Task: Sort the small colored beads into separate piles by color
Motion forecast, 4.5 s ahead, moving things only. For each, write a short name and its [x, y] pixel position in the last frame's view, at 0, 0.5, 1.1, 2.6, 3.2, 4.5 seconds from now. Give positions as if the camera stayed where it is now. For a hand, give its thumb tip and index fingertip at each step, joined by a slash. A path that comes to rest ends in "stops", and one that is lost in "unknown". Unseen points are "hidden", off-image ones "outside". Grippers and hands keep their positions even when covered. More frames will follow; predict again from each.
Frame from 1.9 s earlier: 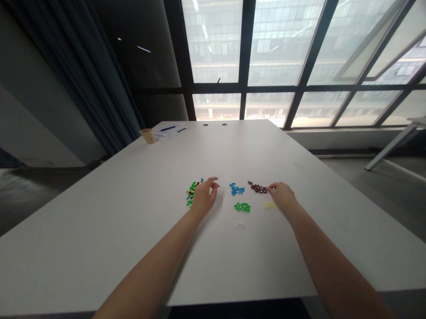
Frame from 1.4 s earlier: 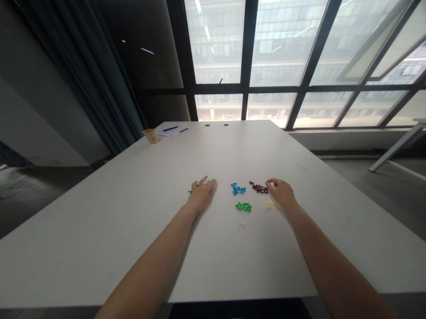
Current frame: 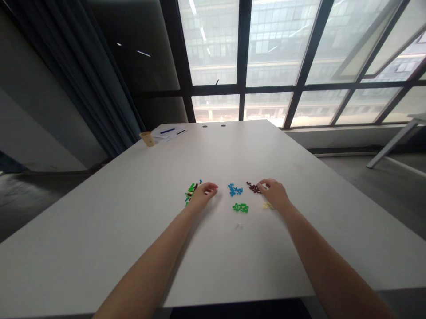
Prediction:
small black bead: [217, 189] [223, 189] hidden hidden [279, 220] [277, 222]
left hand: [217, 191]/[218, 189] [223, 189]/[223, 189] [221, 189]/[223, 187] [225, 192]/[224, 191] [226, 192]/[225, 191] [199, 186]/[203, 187]
right hand: [260, 184]/[258, 186] [258, 186]/[257, 187] [257, 186]/[255, 187] [290, 183]/[289, 183] [280, 221]/[277, 223] [264, 182]/[275, 191]

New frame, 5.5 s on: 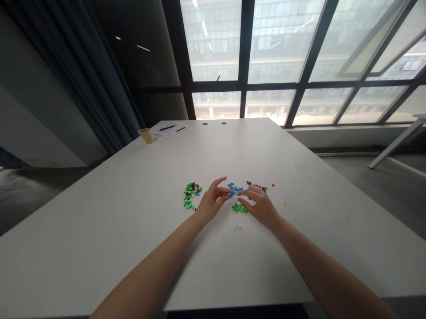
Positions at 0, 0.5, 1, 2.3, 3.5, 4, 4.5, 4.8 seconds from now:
blue bead: [231, 195] [234, 193] [244, 192] hidden hidden hidden hidden hidden
pale yellow bead: hidden hidden hidden [212, 184] [229, 196] [234, 203] [231, 210] [230, 211]
left hand: [231, 197]/[227, 179] [231, 196]/[226, 179] [211, 184]/[211, 174] [211, 185]/[213, 183] [229, 197]/[234, 196] [234, 203]/[238, 203] [228, 194]/[237, 201] [229, 195]/[238, 202]
right hand: [240, 198]/[238, 197] [240, 195]/[237, 194] [249, 193]/[244, 193] [250, 194]/[245, 193] [249, 193]/[244, 191] [239, 201]/[236, 203] [235, 207]/[233, 207] [232, 210]/[230, 210]

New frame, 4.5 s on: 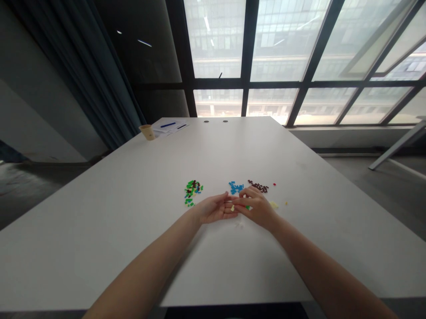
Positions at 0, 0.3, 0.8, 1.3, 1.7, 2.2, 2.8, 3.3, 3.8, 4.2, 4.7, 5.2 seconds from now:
pale yellow bead: [232, 208] [231, 210] [235, 204] [236, 208] [252, 191] [274, 203] hidden hidden hidden hidden hidden hidden
dark brown beads: hidden hidden hidden hidden hidden hidden hidden hidden hidden [215, 179] [230, 188] [236, 198]
left hand: [229, 192]/[238, 200] [230, 193]/[239, 201] [235, 205]/[242, 201] [235, 209]/[241, 205] [232, 200]/[237, 196] [220, 187]/[222, 186] [192, 180]/[195, 178] [195, 183]/[196, 183] [195, 183]/[198, 180] [212, 178]/[215, 174] [226, 188]/[232, 184] [234, 195]/[236, 193]
right hand: [236, 206]/[234, 206] [233, 209]/[231, 209] [238, 203]/[236, 202] [239, 206]/[235, 206] [254, 192]/[251, 192] [279, 204]/[278, 205] [279, 192]/[275, 196] [274, 191]/[269, 194] [273, 192]/[268, 194] [270, 191]/[265, 194] [264, 187]/[258, 187] [241, 202]/[238, 200]

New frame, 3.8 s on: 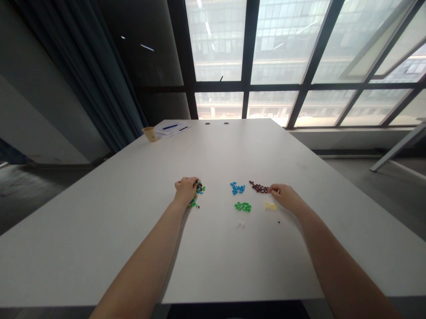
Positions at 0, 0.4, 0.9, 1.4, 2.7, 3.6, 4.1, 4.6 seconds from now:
dark brown beads: hidden [217, 180] [232, 189] [237, 199] [270, 187] hidden hidden hidden
bunch of green beads: hidden hidden hidden hidden hidden [216, 181] [236, 196] [236, 199]
left hand: [197, 183]/[200, 181] [214, 178]/[217, 175] [228, 188]/[234, 184] [235, 195]/[238, 194] [187, 179]/[190, 177] [216, 182]/[216, 182] [236, 198]/[238, 198] [237, 200]/[238, 200]
right hand: [274, 192]/[269, 195] [271, 192]/[266, 194] [265, 188]/[259, 188] [242, 202]/[239, 200] [272, 187]/[271, 188] [267, 186]/[264, 187] [263, 187]/[260, 188] [261, 186]/[258, 186]

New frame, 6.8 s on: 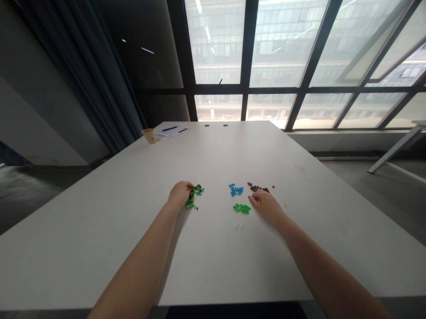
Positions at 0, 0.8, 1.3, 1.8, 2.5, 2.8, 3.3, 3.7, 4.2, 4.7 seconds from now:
green bead: hidden [226, 190] [235, 200] [236, 200] [249, 200] [248, 205] hidden hidden hidden hidden
green bead: hidden hidden hidden hidden hidden hidden hidden hidden [217, 185] [234, 196]
left hand: [193, 190]/[194, 189] [226, 192]/[228, 186] [232, 201]/[235, 191] [232, 202]/[234, 192] [192, 184]/[196, 183] [188, 189]/[194, 187] [187, 184]/[190, 185] [195, 181]/[198, 182] [213, 187]/[216, 186] [231, 198]/[234, 197]
right hand: [250, 197]/[256, 206] [250, 196]/[253, 204] [241, 202]/[237, 196] [242, 200]/[239, 199] [252, 200]/[251, 201] [251, 203]/[250, 204] [249, 202]/[249, 204] [248, 200]/[248, 203] [249, 198]/[248, 202] [242, 203]/[239, 195]

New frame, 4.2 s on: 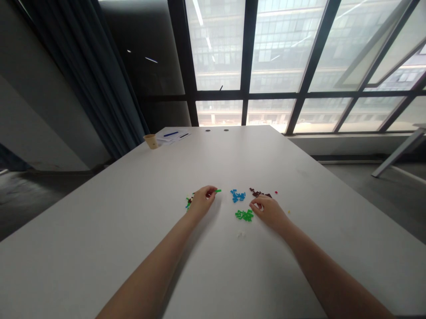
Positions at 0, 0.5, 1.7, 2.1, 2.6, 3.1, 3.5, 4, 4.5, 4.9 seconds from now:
green bead: [218, 191] [236, 202] [241, 207] [253, 206] [251, 210] hidden hidden hidden hidden hidden
dark brown bead: hidden hidden hidden hidden hidden hidden [217, 199] [230, 206] [239, 211] [273, 197]
left hand: [215, 193]/[217, 192] [233, 204]/[237, 203] [221, 201]/[225, 197] [203, 190]/[205, 187] [191, 194]/[197, 189] [196, 194]/[197, 194] [217, 198]/[216, 194] [229, 208]/[226, 194] [235, 215]/[231, 196] [223, 202]/[218, 188]
right hand: [252, 204]/[251, 208] [245, 209]/[242, 201] [246, 209]/[243, 207] [256, 207]/[255, 207] [258, 212]/[254, 211] [256, 208]/[254, 208] [254, 206]/[253, 207] [243, 211]/[237, 206] [242, 212]/[240, 213] [275, 194]/[274, 195]

